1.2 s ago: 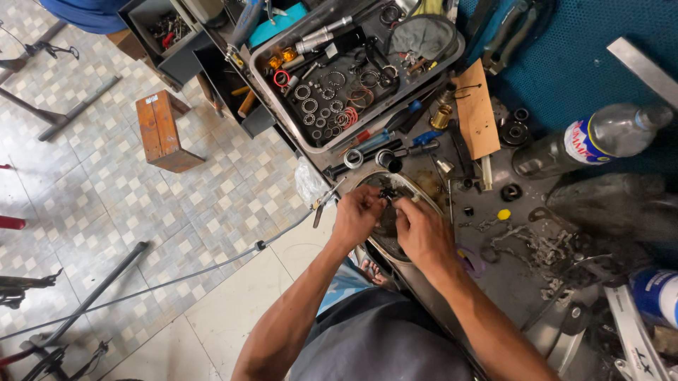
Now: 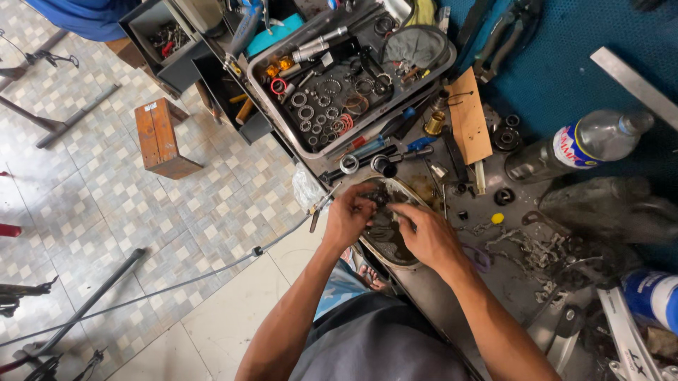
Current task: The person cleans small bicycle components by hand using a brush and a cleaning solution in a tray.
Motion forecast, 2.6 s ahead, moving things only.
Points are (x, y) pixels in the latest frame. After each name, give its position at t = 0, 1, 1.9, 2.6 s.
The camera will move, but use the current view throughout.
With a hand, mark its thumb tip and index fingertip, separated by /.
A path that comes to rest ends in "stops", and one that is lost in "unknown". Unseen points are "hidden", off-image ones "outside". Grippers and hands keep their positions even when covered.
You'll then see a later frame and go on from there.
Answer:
small metal pick tool: (390, 211) (391, 210) (394, 198) (473, 215)
left hand: (370, 207)/(372, 188) (375, 210)/(373, 204) (374, 207)/(375, 197) (368, 196)/(368, 193)
right hand: (401, 221)/(391, 205) (396, 216)/(389, 204) (404, 214)/(401, 194) (475, 221)/(481, 210)

